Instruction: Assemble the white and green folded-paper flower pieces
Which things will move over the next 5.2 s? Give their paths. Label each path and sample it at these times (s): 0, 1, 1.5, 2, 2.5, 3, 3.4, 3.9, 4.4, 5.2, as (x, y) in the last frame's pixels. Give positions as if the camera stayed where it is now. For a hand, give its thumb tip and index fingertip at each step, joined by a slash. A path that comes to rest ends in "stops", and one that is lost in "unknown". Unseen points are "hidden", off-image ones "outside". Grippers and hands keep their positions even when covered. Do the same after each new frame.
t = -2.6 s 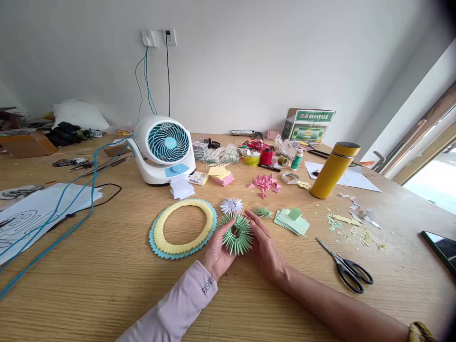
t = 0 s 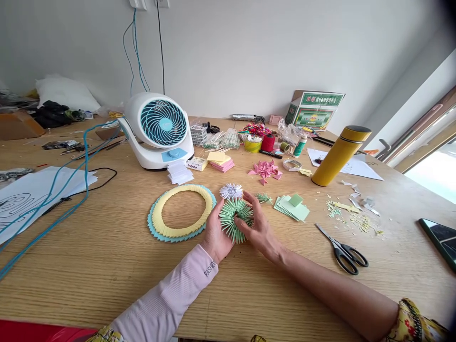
left hand: (227, 198)/(240, 195) (240, 207)/(241, 202) (240, 207)/(240, 202) (241, 207)/(239, 198) (242, 207)/(240, 198) (238, 208)/(237, 204) (239, 207)/(238, 199) (237, 204)/(233, 193) (223, 196)/(235, 194) (237, 205)/(239, 198)
right hand: (235, 217)/(241, 192) (239, 210)/(240, 195) (240, 211)/(237, 198) (239, 210)/(237, 197) (250, 204)/(244, 194) (259, 200)/(253, 196) (254, 219)/(244, 216) (241, 212)/(247, 206) stops

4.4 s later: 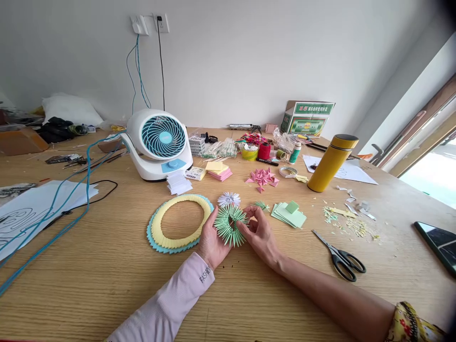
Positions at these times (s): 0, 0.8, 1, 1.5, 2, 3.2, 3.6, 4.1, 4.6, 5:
small green folded-paper units: (261, 205) (261, 205) (261, 205) (261, 205) (268, 194) (262, 187) (252, 212) (250, 211) (253, 212) (249, 211)
left hand: (221, 206)/(233, 203) (235, 214)/(237, 207) (237, 216)/(238, 209) (234, 216)/(232, 211) (235, 217)/(234, 209) (241, 221)/(239, 216) (240, 219)/(240, 213) (240, 221)/(240, 215) (240, 220)/(239, 216) (237, 219)/(236, 214)
right hand: (239, 222)/(245, 217) (239, 221)/(246, 216) (239, 221)/(246, 216) (272, 202)/(265, 195) (269, 197)/(266, 193) (265, 184)/(266, 189) (262, 191)/(260, 193) (256, 212)/(253, 212) (257, 215)/(254, 210) (261, 212)/(256, 207)

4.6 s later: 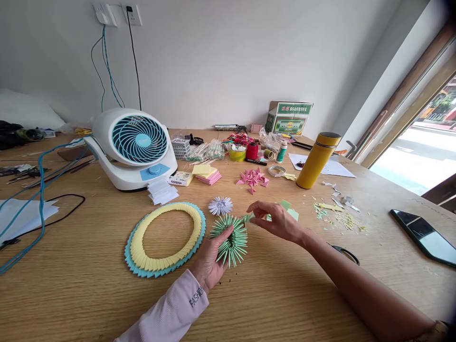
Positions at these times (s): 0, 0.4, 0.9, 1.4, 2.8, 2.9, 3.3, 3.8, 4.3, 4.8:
small green folded-paper units: (247, 219) (244, 218) (244, 218) (243, 216) (247, 216) (248, 217) (251, 219) (251, 219) (243, 200) (237, 196)
right hand: (251, 219)/(247, 215) (255, 217)/(249, 211) (253, 215)/(245, 209) (248, 217)/(247, 220) (252, 213)/(254, 216) (251, 214)/(252, 215) (260, 212)/(249, 215) (257, 208)/(249, 209) (242, 203)/(237, 204) (255, 186)/(250, 189)

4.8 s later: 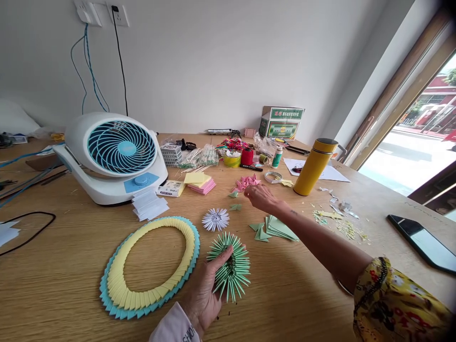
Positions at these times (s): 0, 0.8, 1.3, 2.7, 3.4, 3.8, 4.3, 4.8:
green spiky folded-paper ring: (229, 265) (224, 259) stops
small pink folded-paper unit: (247, 190) (240, 223) (238, 223) (241, 232) (243, 231) stops
left hand: (234, 248)/(236, 244) (229, 243)/(226, 233) (228, 241)/(224, 231) (228, 239)/(224, 230) (221, 235)/(225, 232) (216, 231)/(226, 227) (219, 233)/(227, 231) (225, 237)/(222, 228)
right hand: (253, 195)/(248, 198) (240, 229)/(235, 223) (243, 220)/(234, 217) (237, 237)/(231, 235) (238, 235)/(230, 230) (239, 234)/(231, 235) (243, 231)/(235, 232) (243, 233)/(235, 235)

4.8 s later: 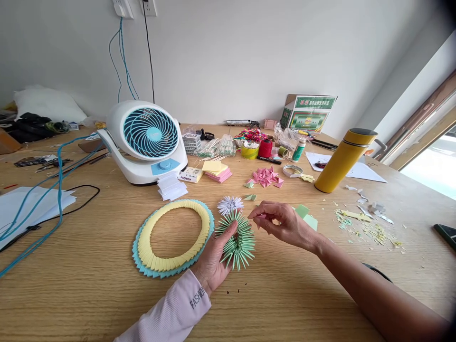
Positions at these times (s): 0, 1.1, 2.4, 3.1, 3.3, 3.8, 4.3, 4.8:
left hand: (238, 222)/(236, 214) (240, 221)/(240, 218) (235, 216)/(241, 218) (235, 217)/(239, 216) (243, 223)/(243, 221) (249, 230)/(246, 222) (252, 232)/(249, 219) (247, 226)/(246, 222)

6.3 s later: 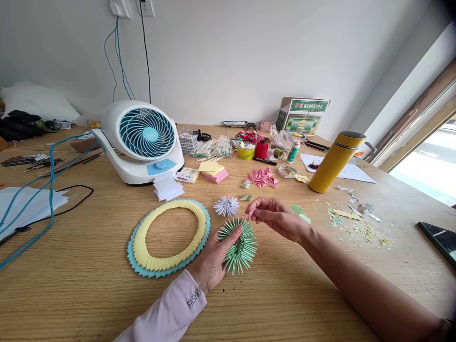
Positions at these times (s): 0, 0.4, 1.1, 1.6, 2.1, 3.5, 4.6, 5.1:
right hand: (253, 213)/(250, 212) (253, 212)/(252, 213) (253, 217)/(247, 213) (252, 219)/(248, 214) (251, 213)/(247, 210) (253, 209)/(250, 201) (249, 212)/(246, 215) (250, 210)/(247, 212)

